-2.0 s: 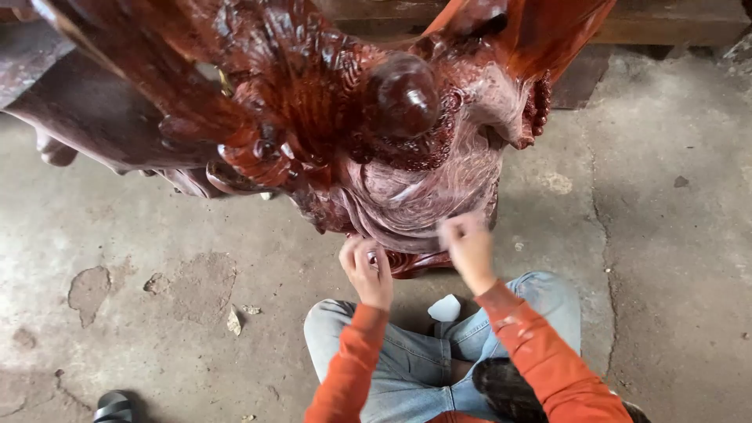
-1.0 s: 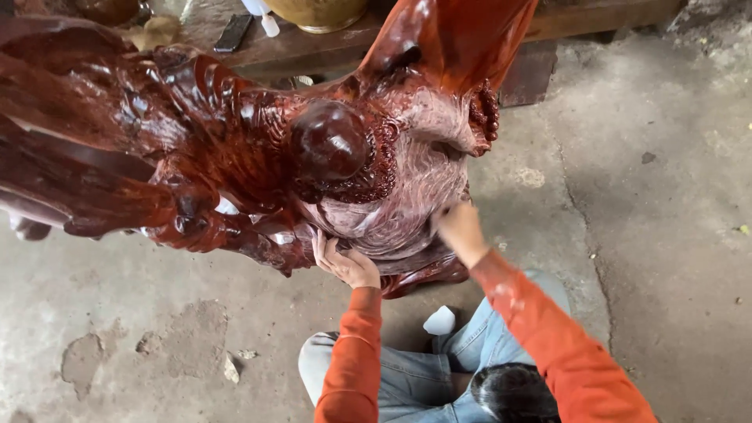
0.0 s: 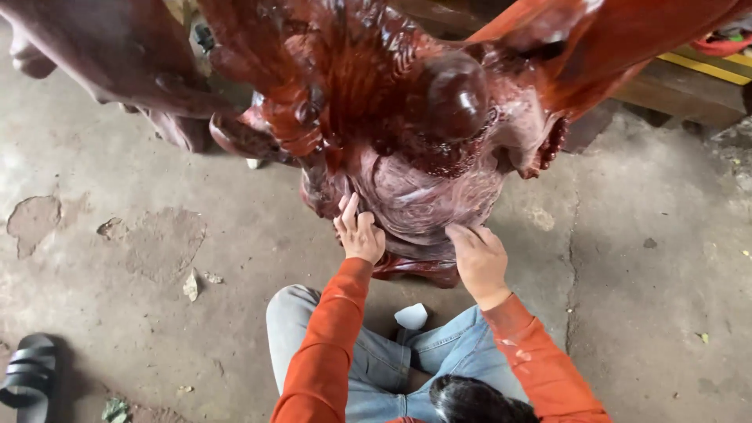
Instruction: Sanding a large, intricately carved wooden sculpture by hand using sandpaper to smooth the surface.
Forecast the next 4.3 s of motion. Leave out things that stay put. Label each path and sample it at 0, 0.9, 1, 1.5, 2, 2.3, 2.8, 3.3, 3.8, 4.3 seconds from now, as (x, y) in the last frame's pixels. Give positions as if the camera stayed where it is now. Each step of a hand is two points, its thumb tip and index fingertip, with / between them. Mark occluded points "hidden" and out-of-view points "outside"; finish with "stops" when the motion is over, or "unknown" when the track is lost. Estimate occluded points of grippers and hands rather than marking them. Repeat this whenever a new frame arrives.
small folded piece of sandpaper: (452, 231) (418, 230) (441, 226) (453, 225) (441, 226) (478, 203) (471, 214) (477, 229) (460, 235) (477, 216)
right hand: (455, 233)/(444, 225) (423, 236)/(413, 229) (444, 229)/(435, 225) (463, 228)/(452, 223) (444, 241)/(435, 228) (479, 210)/(472, 201) (471, 223)/(464, 213) (472, 223)/(471, 226) (450, 232)/(449, 237) (478, 212)/(472, 220)

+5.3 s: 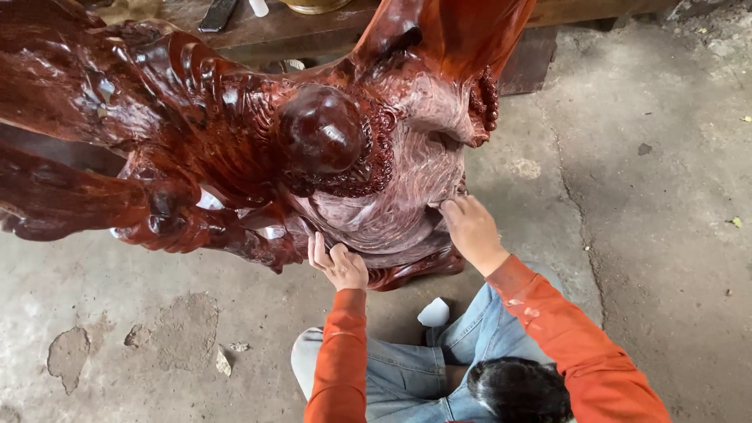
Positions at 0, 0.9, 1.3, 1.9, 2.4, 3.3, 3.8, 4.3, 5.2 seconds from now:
small folded piece of sandpaper: (437, 206) (435, 233) (460, 193) (417, 225) (426, 209) (418, 221) (411, 223) (404, 233) (413, 227)
left hand: (348, 249)/(346, 250) (345, 247)/(344, 248) (344, 249)/(345, 251) (344, 248)/(344, 248) (323, 231)/(309, 215) (326, 230)/(314, 216) stops
right hand: (441, 209)/(442, 208) (446, 238)/(434, 226) (467, 208)/(461, 189) (428, 234)/(419, 219) (419, 210)/(425, 197) (423, 209)/(422, 215) (419, 209)/(421, 221) (405, 222)/(406, 234) (413, 225)/(420, 220)

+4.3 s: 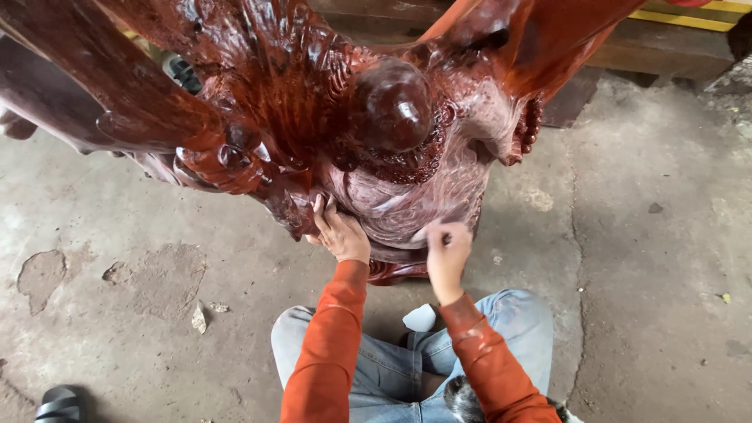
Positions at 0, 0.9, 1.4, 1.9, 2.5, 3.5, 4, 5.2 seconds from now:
small folded piece of sandpaper: (424, 234) (431, 230) (444, 217) (434, 221) (441, 220) (475, 224) (463, 227) (417, 274)
right hand: (428, 223)/(426, 236) (432, 228)/(440, 226) (449, 199)/(447, 207) (430, 217)/(441, 229) (440, 215)/(444, 221) (485, 214)/(487, 211) (464, 221)/(466, 218) (414, 267)/(415, 263)

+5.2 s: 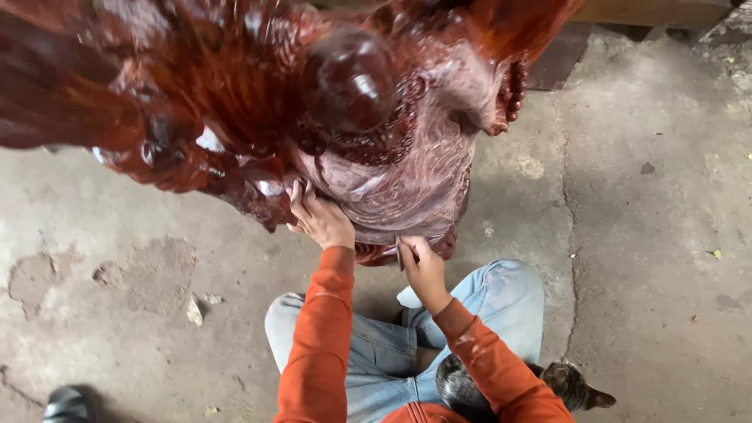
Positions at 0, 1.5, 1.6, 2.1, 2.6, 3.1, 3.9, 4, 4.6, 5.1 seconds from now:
small folded piece of sandpaper: (401, 253) (425, 293) (437, 292) (401, 299) (334, 239) (342, 244) (315, 226) (329, 232) (387, 244) (389, 282)
left hand: (323, 197)/(314, 180) (420, 251)/(382, 219) (431, 273)/(418, 245) (398, 286)/(402, 282) (330, 233)/(331, 236) (351, 233)/(349, 240) (329, 218)/(326, 228) (341, 226)/(341, 234) (395, 237)/(391, 244) (386, 276)/(383, 285)
right hand: (397, 245)/(399, 242) (417, 298)/(420, 288) (429, 299)/(430, 293) (395, 311)/(385, 287) (388, 196)/(383, 193) (383, 198)/(378, 196) (382, 194)/(378, 195) (379, 195)/(377, 195) (375, 195)/(369, 193) (383, 211)/(402, 182)

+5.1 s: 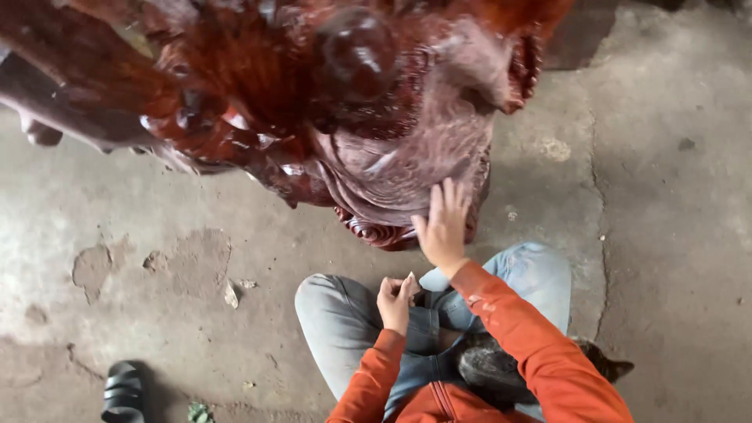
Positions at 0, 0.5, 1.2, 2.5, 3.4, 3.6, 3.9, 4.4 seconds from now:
small folded piece of sandpaper: (411, 283) (406, 295) (425, 286) (478, 40) (506, 39) (492, 28) (512, 57) (515, 66)
left hand: (409, 277)/(405, 285) (400, 296)/(394, 295) (418, 277)/(419, 271) (414, 181)/(434, 168) outside outside outside outside
right hand: (414, 211)/(434, 184) (420, 264)/(429, 231) (435, 299)/(428, 285) (459, 78)/(474, 34) (512, 50)/(506, 43) (493, 41)/(487, 29) (516, 67)/(508, 53) (518, 78)/(514, 62)

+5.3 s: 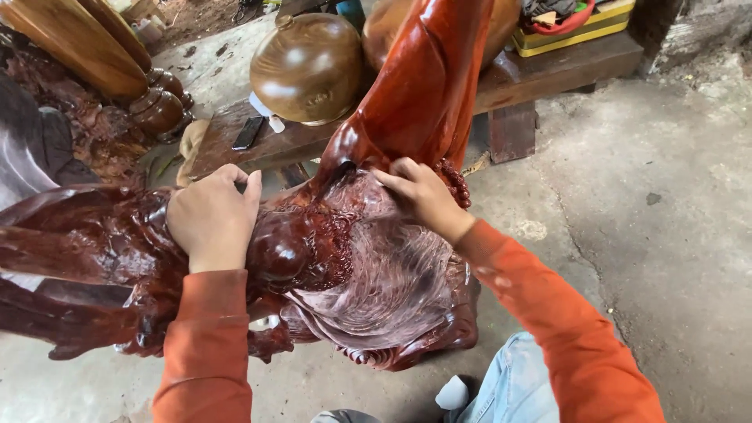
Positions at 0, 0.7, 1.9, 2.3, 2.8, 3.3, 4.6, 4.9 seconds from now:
small folded piece of sandpaper: (375, 175) (367, 175) (370, 161) (358, 178) (370, 191) (375, 195) (408, 197) (409, 193)
right hand: (391, 185)/(372, 173) (394, 197)/(368, 170) (390, 187)/(366, 172) (374, 199)/(355, 185) (381, 219)/(362, 193) (390, 224)/(373, 195) (415, 224)/(402, 194) (421, 227)/(409, 196)

